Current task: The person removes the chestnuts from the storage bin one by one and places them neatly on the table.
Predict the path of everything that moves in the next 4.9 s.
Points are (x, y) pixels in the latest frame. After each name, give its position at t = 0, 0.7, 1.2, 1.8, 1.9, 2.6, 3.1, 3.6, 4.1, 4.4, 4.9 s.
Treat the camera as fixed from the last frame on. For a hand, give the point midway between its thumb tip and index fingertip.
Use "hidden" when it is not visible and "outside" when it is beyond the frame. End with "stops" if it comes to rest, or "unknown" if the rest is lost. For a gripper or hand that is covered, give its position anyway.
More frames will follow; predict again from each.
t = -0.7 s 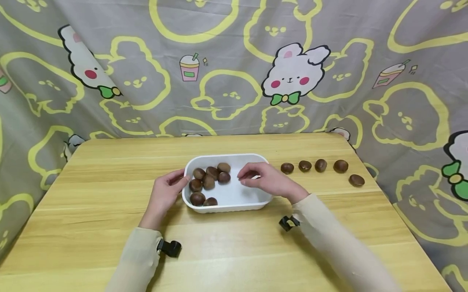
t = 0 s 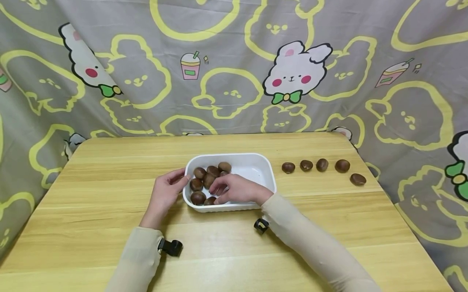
brown chestnut: (210, 202) (211, 201) (213, 199) (218, 197) (221, 196) (238, 178) (254, 173) (276, 167) (289, 178) (290, 184) (291, 184)
right hand: (212, 199) (209, 203) (211, 204) (215, 203) (217, 201) (233, 181) (250, 174) (273, 166) (286, 177) (287, 182) (291, 181)

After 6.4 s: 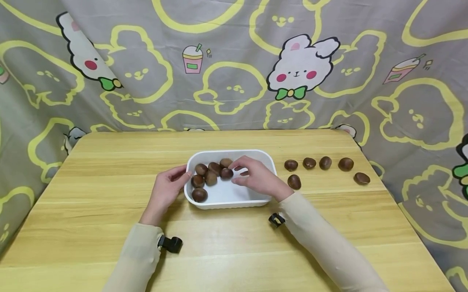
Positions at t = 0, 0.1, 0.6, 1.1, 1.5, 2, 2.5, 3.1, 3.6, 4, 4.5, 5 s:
brown chestnut: (227, 174) (227, 174) (225, 177) (232, 181) (233, 181) (238, 180) (248, 172) (258, 163) (274, 157) (289, 157) (310, 165) (313, 179)
right hand: (231, 175) (228, 177) (225, 179) (227, 184) (228, 185) (233, 181) (243, 174) (254, 163) (270, 156) (286, 155) (308, 164) (311, 176)

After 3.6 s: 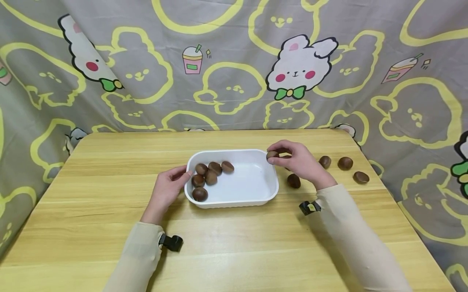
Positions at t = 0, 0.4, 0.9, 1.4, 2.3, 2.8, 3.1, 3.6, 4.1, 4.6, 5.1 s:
brown chestnut: (273, 157) (288, 156) (309, 164) (312, 178) (307, 179) stops
right hand: (269, 155) (285, 154) (307, 163) (310, 176) (310, 172) (295, 156) (271, 157) (236, 165) (224, 169) (225, 173) (225, 178)

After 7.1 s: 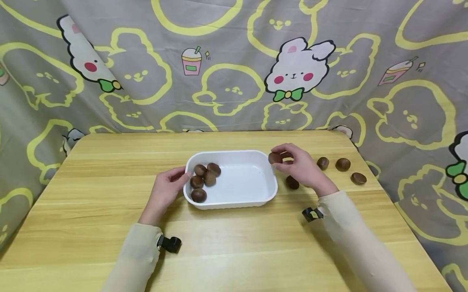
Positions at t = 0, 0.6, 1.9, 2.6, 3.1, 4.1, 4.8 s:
brown chestnut: (275, 158) (300, 162) (323, 177) stops
right hand: (273, 158) (298, 162) (325, 175) (327, 166) (298, 155) (226, 175) (205, 179)

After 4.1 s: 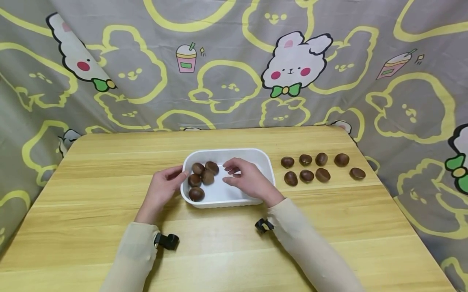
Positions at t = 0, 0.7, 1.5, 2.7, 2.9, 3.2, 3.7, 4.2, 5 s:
brown chestnut: (208, 177) (208, 176) (210, 183) (232, 170) (235, 168) (240, 167) (248, 164) (257, 160) (281, 159)
right hand: (223, 174) (203, 178) (205, 183) (229, 169) (231, 167) (237, 165) (245, 163) (255, 159) (279, 156)

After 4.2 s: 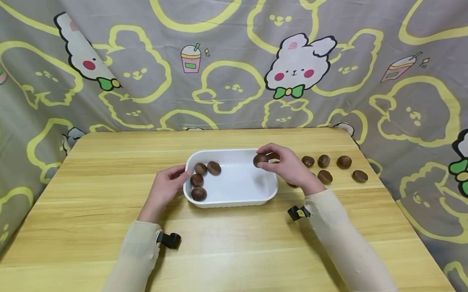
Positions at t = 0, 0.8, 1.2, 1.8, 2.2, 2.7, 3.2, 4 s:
brown chestnut: (260, 161) (284, 160) (293, 161) (314, 161) (331, 165) (339, 175) (341, 183) (342, 183)
right hand: (258, 160) (282, 158) (291, 159) (312, 158) (332, 162) (341, 170) (341, 179) (348, 168)

